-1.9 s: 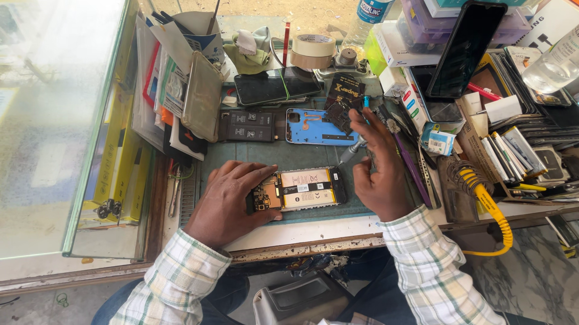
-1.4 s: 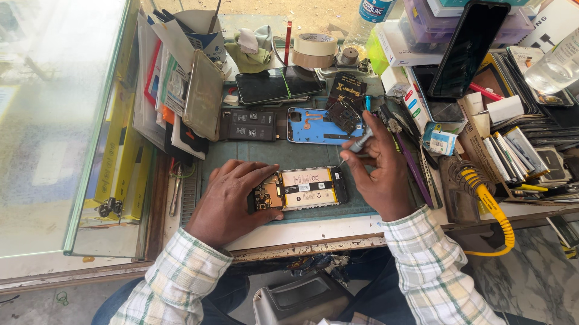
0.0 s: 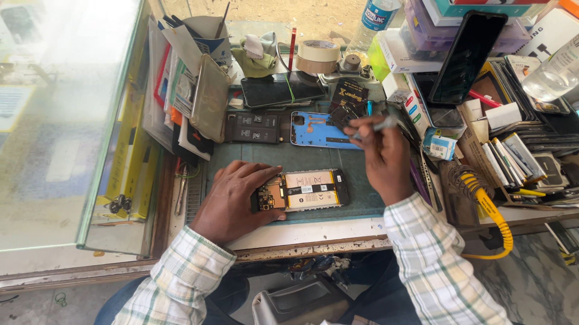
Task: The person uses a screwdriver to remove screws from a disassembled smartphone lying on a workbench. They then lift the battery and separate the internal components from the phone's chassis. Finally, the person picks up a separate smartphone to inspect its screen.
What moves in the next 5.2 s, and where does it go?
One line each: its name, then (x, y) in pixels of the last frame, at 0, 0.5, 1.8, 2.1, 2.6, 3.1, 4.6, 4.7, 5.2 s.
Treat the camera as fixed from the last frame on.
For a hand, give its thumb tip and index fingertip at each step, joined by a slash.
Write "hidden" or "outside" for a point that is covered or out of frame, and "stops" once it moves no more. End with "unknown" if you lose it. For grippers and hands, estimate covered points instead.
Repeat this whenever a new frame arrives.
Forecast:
grey precision screwdriver: (376, 126) (367, 168) (356, 160) (361, 167) (356, 166) stops
right hand: (363, 128)/(357, 125) (355, 175)/(358, 167) (346, 173)/(356, 137) (341, 175)/(363, 145) (342, 175)/(349, 146) (356, 169)/(359, 136) (362, 169)/(361, 130) (357, 169)/(357, 134) (365, 172)/(356, 134)

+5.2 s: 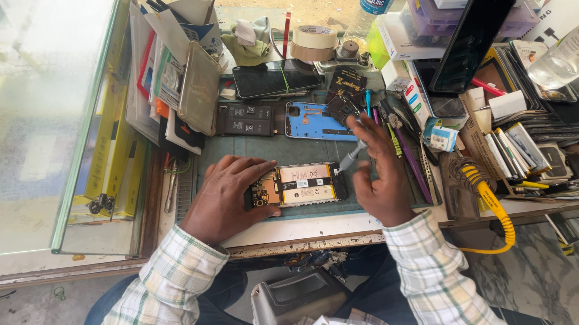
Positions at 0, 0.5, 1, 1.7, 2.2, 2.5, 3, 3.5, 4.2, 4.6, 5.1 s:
grey precision screwdriver: (350, 158) (354, 154) (360, 152) (360, 107) (367, 148) (362, 153) (362, 157) (357, 152) stops
right hand: (363, 166)/(353, 126) (343, 167)/(360, 126) (355, 160)/(377, 116) (348, 109)/(358, 102) (355, 158)/(382, 116) (348, 165)/(365, 126) (345, 166)/(363, 133) (352, 161)/(355, 123) (353, 159)/(360, 128) (362, 156)/(360, 124) (360, 160)/(360, 126)

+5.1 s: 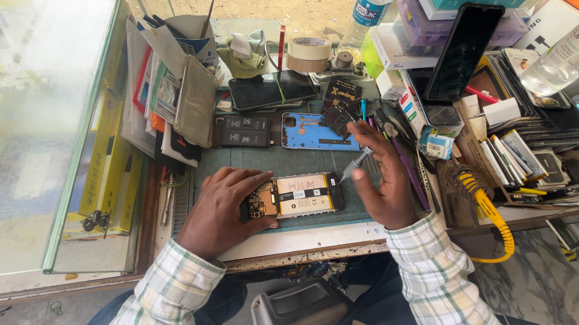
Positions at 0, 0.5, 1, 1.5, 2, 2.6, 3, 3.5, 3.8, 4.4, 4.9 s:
grey precision screwdriver: (354, 165) (355, 164) (358, 160) (371, 118) (396, 134) (379, 175) (384, 184) (384, 184) (384, 184) (376, 183) (396, 181)
right hand: (356, 171)/(355, 138) (349, 175)/(352, 139) (346, 170)/(377, 119) (353, 124)/(360, 118) (382, 141)/(384, 141) (373, 187)/(391, 174) (422, 182)/(422, 160) (401, 183)/(402, 180) (391, 181)/(400, 180) (385, 183)/(397, 181) (424, 150)/(425, 145)

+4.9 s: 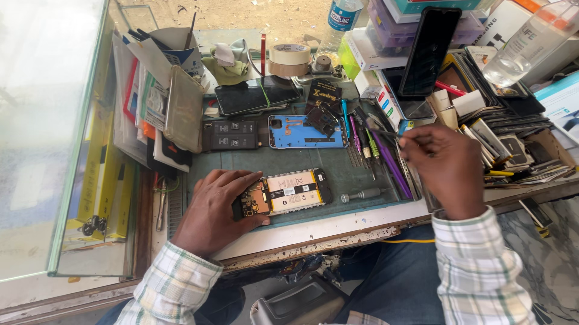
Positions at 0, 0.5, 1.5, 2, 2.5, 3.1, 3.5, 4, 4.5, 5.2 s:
thin metal pry tool: (414, 173) (404, 188) (384, 216) (386, 219) (377, 233) (370, 243) (379, 220) (370, 238) (363, 243) (348, 207)
left hand: (267, 225)/(259, 173) (268, 226)/(260, 174) (270, 226)/(261, 174) (270, 225)/(262, 173) (267, 225)/(264, 176) (304, 221)/(295, 166) (327, 209)/(310, 164) (326, 203)/(310, 163) (326, 204)/(311, 166) (329, 216)/(313, 165)
right hand: (403, 141)/(404, 136) (393, 155)/(389, 156) (357, 212)/(354, 202) (353, 215)/(352, 208) (348, 222)/(355, 214) (342, 224)/(349, 216) (346, 212)/(353, 206) (339, 219)/(345, 211) (341, 224)/(341, 204) (326, 201)/(334, 185)

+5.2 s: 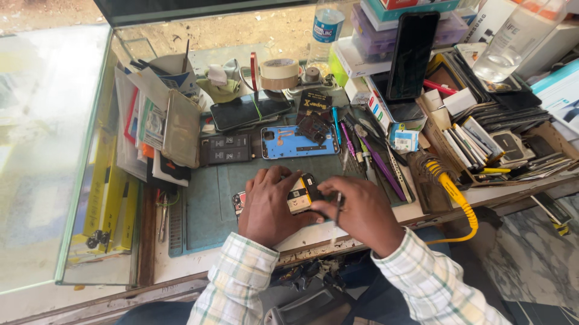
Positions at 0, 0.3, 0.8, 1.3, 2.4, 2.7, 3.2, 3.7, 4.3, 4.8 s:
thin metal pry tool: (337, 211) (314, 215) (302, 215) (305, 197) hidden hidden (297, 186) (283, 196) stops
small black phone speaker cover: (314, 188) (312, 188) (312, 190) (315, 189) (309, 133) stops
left hand: (319, 221)/(301, 172) (317, 221)/(300, 174) (318, 221)/(298, 174) (318, 222)/(303, 172) (277, 170)/(264, 141) (247, 185)/(244, 167) (256, 232)/(241, 185) (254, 229)/(244, 184) stops
right hand: (315, 207)/(324, 190) (316, 199)/(318, 187) (323, 206)/(316, 186) (320, 207)/(311, 169) (334, 99)/(334, 106) (324, 174)/(354, 178) (331, 181)/(343, 173) (312, 183)/(317, 182) (315, 192)/(317, 183) (287, 209)/(285, 193)

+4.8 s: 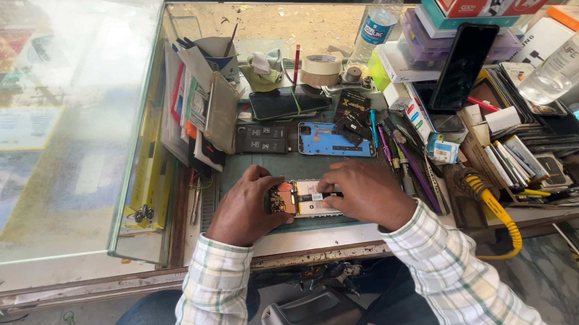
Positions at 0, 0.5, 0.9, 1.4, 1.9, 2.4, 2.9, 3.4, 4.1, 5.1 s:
opened smartphone with exposed battery: (309, 199) (310, 199) (311, 200) (312, 202) (316, 195) (311, 183) (300, 188) (295, 185) (288, 189) (275, 189)
left hand: (290, 221)/(281, 178) (291, 226)/(283, 178) (293, 227)/(285, 178) (292, 229)/(286, 181) (300, 213)/(279, 151) (295, 175)/(277, 157) (296, 174)/(274, 152) (295, 173)/(267, 150) (237, 179)/(282, 143) (229, 182)/(271, 145)
right hand: (323, 207)/(322, 191) (360, 197)/(346, 178) (358, 208)/(344, 174) (341, 197)/(334, 181) (346, 193)/(339, 181) (335, 206)/(338, 189) (314, 223)/(326, 206) (323, 228)/(319, 200) (336, 204)/(318, 191) (326, 214)/(319, 193)

